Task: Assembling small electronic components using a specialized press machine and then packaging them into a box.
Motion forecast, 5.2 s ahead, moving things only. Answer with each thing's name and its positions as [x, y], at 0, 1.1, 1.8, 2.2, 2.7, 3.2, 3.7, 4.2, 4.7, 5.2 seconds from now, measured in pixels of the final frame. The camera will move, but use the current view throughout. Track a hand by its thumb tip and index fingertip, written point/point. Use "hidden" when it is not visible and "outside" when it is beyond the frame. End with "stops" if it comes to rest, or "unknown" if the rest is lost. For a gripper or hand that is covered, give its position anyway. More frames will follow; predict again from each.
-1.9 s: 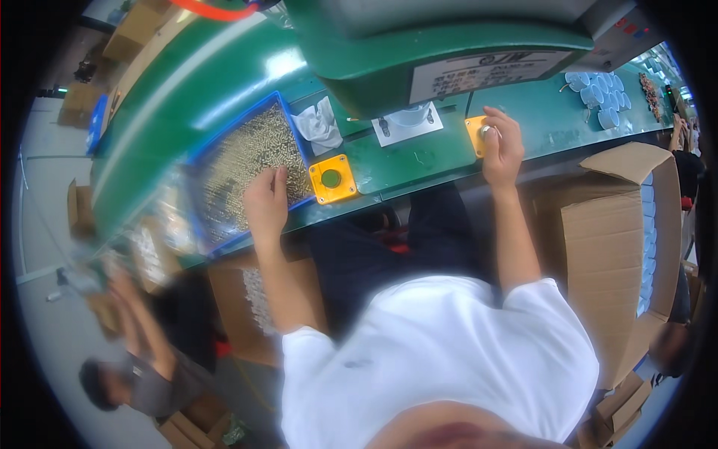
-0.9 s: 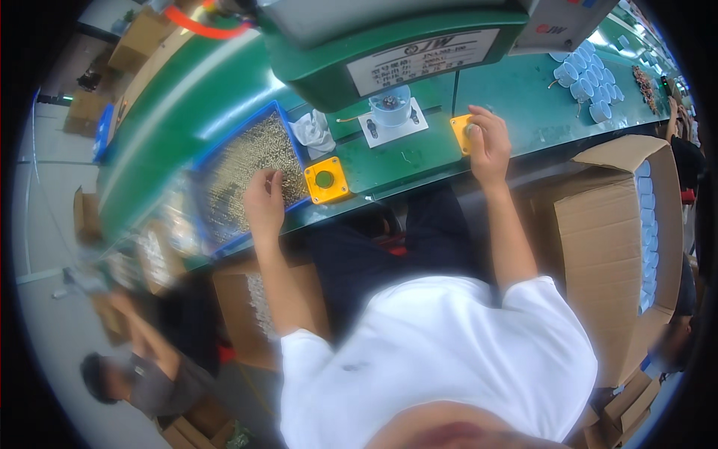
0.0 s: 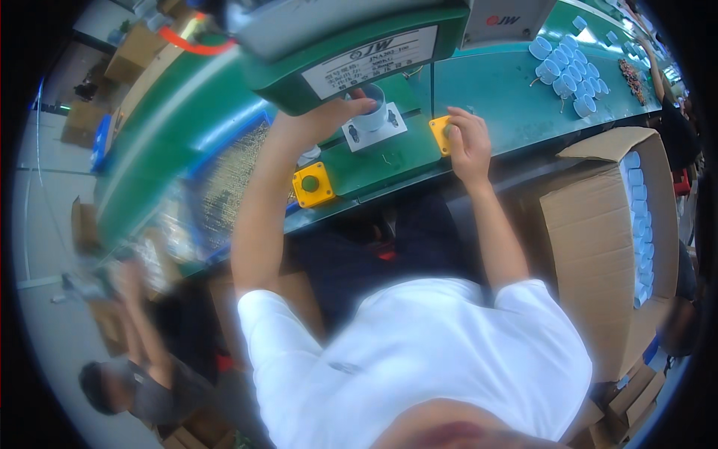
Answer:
light blue plastic cup housing with wire: [367, 109] [367, 109] [367, 109] [367, 109] [367, 109] [367, 109] [367, 110] [495, 104] hidden hidden
left hand: [375, 104]/[358, 96] [310, 135]/[305, 133] [310, 194]/[308, 187] [276, 184]/[270, 175] [284, 189]/[281, 191] [281, 187]/[277, 190] [279, 183]/[274, 188] [277, 184]/[272, 189] [268, 186]/[265, 192] [268, 187]/[265, 191]

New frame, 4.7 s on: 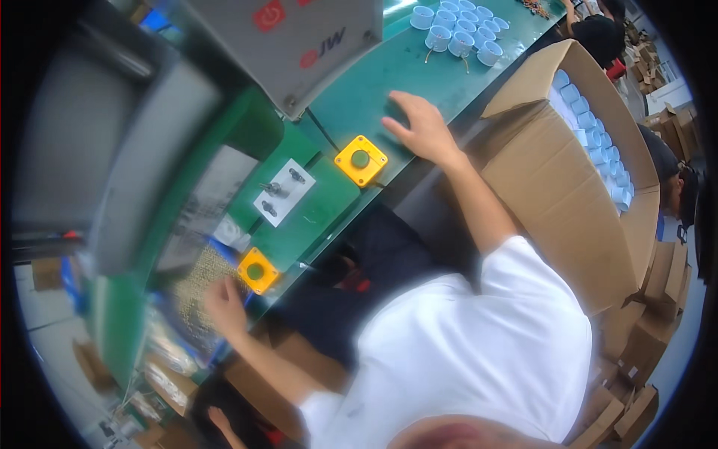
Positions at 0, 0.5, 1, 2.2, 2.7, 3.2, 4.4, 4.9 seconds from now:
light blue plastic cup housing with wire: [438, 39] [436, 38] [290, 178] [271, 184] stops
left hand: [227, 276]/[227, 281] [228, 277]/[227, 280] [220, 278]/[218, 278] [222, 278]/[221, 280] [218, 285]/[217, 288] [215, 290]/[215, 294] [267, 271]/[257, 266] [231, 276]/[216, 266]
right hand: [393, 117]/[399, 89] [428, 47]/[437, 41] [301, 196]/[310, 173] [291, 87]/[286, 86] [354, 19]/[362, 10] [361, 12]/[363, 15] [378, 158]/[372, 152] [386, 129]/[375, 142]

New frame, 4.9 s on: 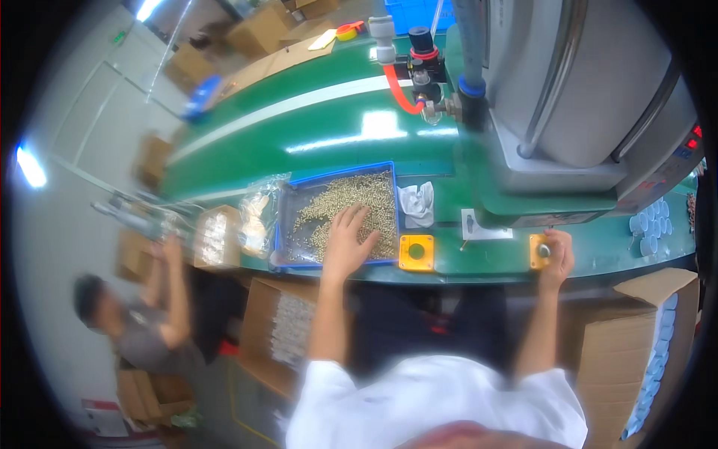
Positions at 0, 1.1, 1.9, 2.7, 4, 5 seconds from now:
left hand: [371, 234]/[368, 216] [354, 237]/[352, 235] [328, 232]/[325, 226] [471, 202]/[462, 191] [409, 254]/[404, 242] [372, 244]/[369, 239]
right hand: [560, 244]/[546, 245] [563, 241]/[550, 243] [552, 240]/[543, 242] [550, 240]/[541, 244] [544, 246]/[540, 249] [549, 242]/[543, 244]

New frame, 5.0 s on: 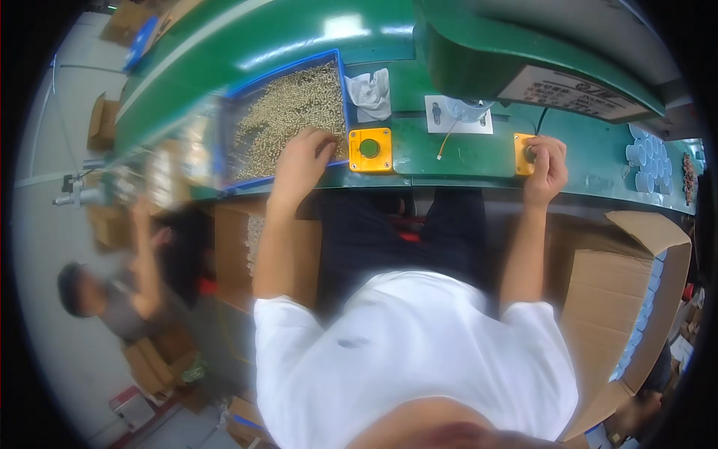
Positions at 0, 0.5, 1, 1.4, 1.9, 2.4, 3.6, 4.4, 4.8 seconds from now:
light blue plastic cup housing with wire: [466, 108] [466, 108] [479, 103] [571, 132] hidden hidden hidden hidden hidden
light blue plastic cup housing with wire: [641, 159] [641, 159] [641, 159] [641, 159] [638, 156] [573, 139] [491, 114] hidden hidden
left hand: [322, 143]/[319, 138] [313, 134]/[311, 128] [306, 136]/[305, 132] [310, 133]/[308, 129] [310, 133]/[308, 128] [310, 132]/[309, 127] [310, 130]/[309, 126] [362, 162]/[364, 156] [319, 139]/[319, 134]
right hand: [539, 146]/[532, 147] [531, 146]/[529, 141] [473, 112]/[506, 73] [566, 141]/[586, 136] [613, 139]/[631, 148] [543, 135]/[584, 126] [452, 110]/[492, 80] [527, 159]/[532, 152] [560, 143]/[555, 138]

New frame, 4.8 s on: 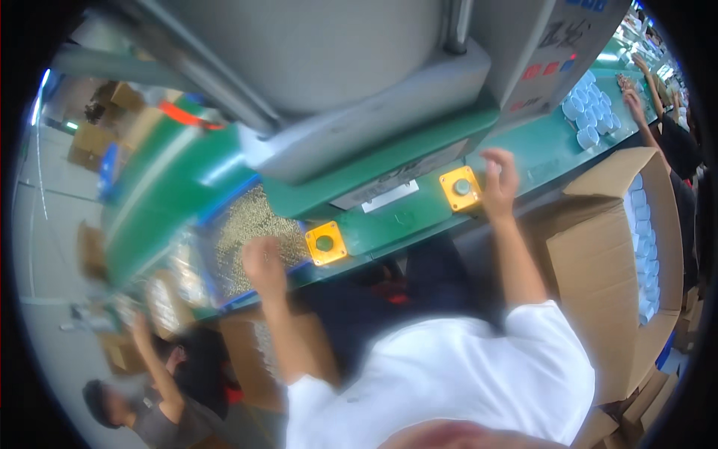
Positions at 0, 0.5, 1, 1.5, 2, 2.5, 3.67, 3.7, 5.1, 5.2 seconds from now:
light blue plastic cup housing with wire: hidden hidden hidden [377, 176] [377, 176] [377, 176] [377, 176] [377, 176] [494, 135] [489, 137]
left hand: [285, 244]/[284, 239] [271, 235]/[268, 237] [277, 230]/[276, 231] [372, 168]/[361, 160] [361, 163]/[354, 157] [342, 170]/[337, 164] [284, 239]/[282, 236] [283, 239]/[281, 236] [280, 238]/[281, 235] [277, 242]/[276, 238]
right hand: [487, 158]/[482, 156] [474, 152]/[468, 154] [463, 178]/[461, 162] [452, 187]/[450, 170] [453, 185]/[452, 171] [452, 186]/[451, 171] [453, 163]/[447, 157] [453, 164]/[447, 159] [493, 149]/[508, 135] [485, 159]/[496, 147]

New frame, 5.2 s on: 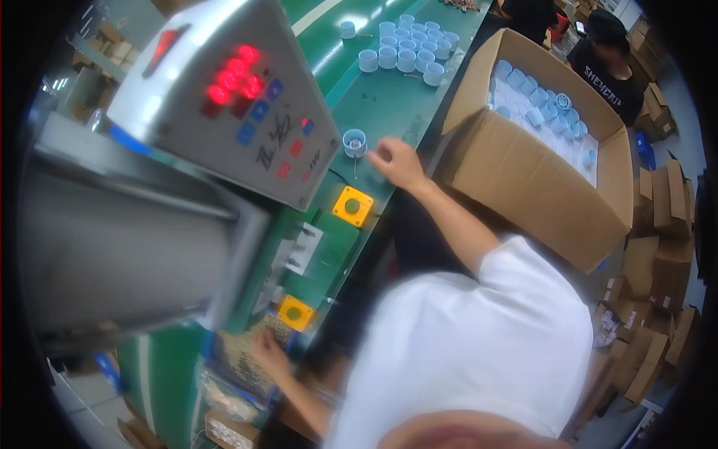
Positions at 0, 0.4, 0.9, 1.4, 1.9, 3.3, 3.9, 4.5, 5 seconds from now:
light blue plastic cup housing with wire: [355, 143] hidden hidden hidden hidden [309, 66] hidden hidden hidden
light blue plastic cup housing with wire: [433, 74] [433, 74] [399, 100] [299, 249] [301, 250] hidden hidden [297, 240] hidden
left hand: [267, 331]/[265, 329] [266, 329]/[263, 327] [261, 334]/[257, 333] [262, 331]/[261, 327] [263, 330]/[261, 328] [272, 305]/[270, 307] [295, 300]/[288, 298] [278, 237]/[265, 227] [286, 235]/[269, 220]
right hand: [363, 162]/[366, 145] [382, 97]/[390, 81] [395, 106]/[410, 96] [298, 260]/[281, 230] [299, 260]/[274, 229] [305, 68]/[311, 49] [358, 203]/[353, 194] [358, 205]/[352, 194] [364, 200]/[357, 191]

